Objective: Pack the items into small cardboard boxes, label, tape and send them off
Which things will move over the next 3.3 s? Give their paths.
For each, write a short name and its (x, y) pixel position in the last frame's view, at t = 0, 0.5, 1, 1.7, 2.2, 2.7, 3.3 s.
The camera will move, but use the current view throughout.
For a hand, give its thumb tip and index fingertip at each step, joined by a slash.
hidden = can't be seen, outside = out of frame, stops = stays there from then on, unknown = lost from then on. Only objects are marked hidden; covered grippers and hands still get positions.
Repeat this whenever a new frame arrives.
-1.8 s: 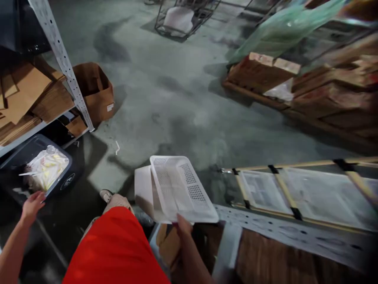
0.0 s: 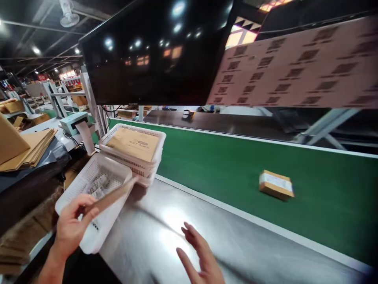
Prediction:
small brown cardboard box: (109, 199) outside outside (166, 273) (160, 280) outside (158, 281)
left hand: (97, 209)/(94, 208) (151, 258)/(163, 258) (166, 271)/(175, 269) (156, 260)/(163, 255) (149, 268)/(156, 264) (148, 277)/(160, 268) (149, 260)/(156, 266)
right hand: (180, 248)/(188, 223) outside/(184, 276) outside outside/(175, 269) outside outside outside

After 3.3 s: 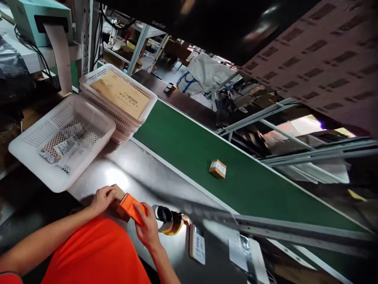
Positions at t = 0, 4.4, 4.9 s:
small brown cardboard box: (118, 201) (113, 191) (113, 191)
orange tape dispenser: (133, 210) (155, 190) (155, 190)
left hand: (115, 190)/(118, 193) (41, 149)/(48, 147) (85, 138)/(81, 135)

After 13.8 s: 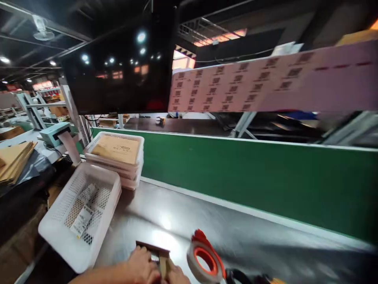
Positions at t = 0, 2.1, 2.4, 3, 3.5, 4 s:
small brown cardboard box: (155, 260) (160, 283) (150, 276) (150, 278) (150, 283) (150, 282)
orange tape dispenser: (205, 258) (182, 282) outside outside outside outside
left hand: (161, 280)/(161, 276) (149, 283)/(155, 268) (142, 267)/(148, 261) (151, 269)/outside (136, 261)/(140, 273) (140, 258)/(142, 265)

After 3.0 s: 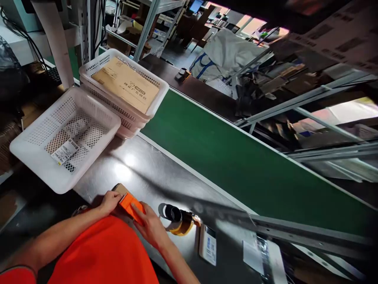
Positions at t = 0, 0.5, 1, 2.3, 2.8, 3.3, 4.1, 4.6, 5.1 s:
small brown cardboard box: (120, 197) (118, 197) (118, 197) hidden (156, 221) (149, 219) (140, 237) (138, 250) (134, 235)
orange tape dispenser: (132, 208) (130, 204) (128, 203) (155, 233) (178, 264) (189, 277) outside outside outside
left hand: (123, 193)/(121, 203) (111, 184)/(112, 191) (115, 184)/(114, 187) unknown
right hand: (138, 222)/(131, 205) (135, 214)/(127, 199) (136, 215)/(128, 200) (157, 238)/(151, 220) (186, 267)/(180, 245) outside/(179, 258) unknown

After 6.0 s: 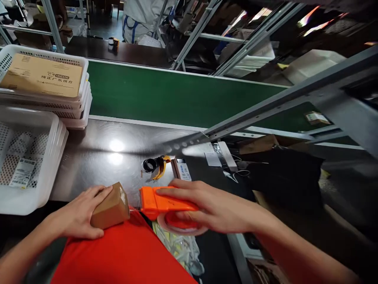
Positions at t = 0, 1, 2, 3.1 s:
small brown cardboard box: (110, 207) (114, 221) (117, 196) (113, 199)
orange tape dispenser: (171, 210) (185, 217) (173, 224) (176, 221)
left hand: (98, 232)/(113, 189) (94, 242)/(119, 202) (123, 208)/(116, 188) (126, 199)/(126, 180)
right hand: (174, 213)/(154, 194) (171, 200)/(170, 206) (161, 201)/(153, 199) (169, 205)/(155, 198)

